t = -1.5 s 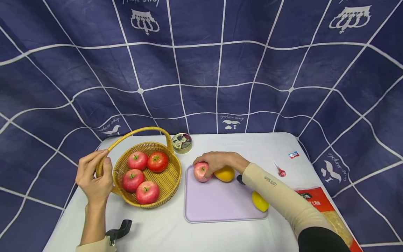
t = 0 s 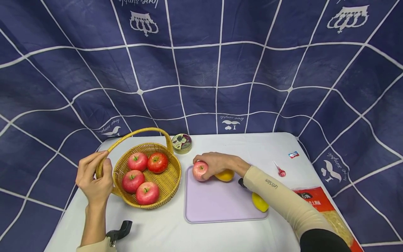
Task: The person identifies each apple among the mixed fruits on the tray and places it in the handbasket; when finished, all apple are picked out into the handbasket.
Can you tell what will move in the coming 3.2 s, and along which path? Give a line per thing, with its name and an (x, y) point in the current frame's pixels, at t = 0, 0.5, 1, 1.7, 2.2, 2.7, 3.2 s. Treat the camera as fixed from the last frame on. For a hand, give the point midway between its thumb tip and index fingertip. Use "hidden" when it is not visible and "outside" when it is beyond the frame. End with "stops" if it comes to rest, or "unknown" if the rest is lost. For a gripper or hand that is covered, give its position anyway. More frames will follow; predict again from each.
pinkish-red apple: (201, 171) (198, 168) (194, 167) (179, 168) (167, 175) (163, 181) hidden
right hand: (195, 173) (192, 170) (188, 171) (172, 174) (160, 178) (158, 185) unknown

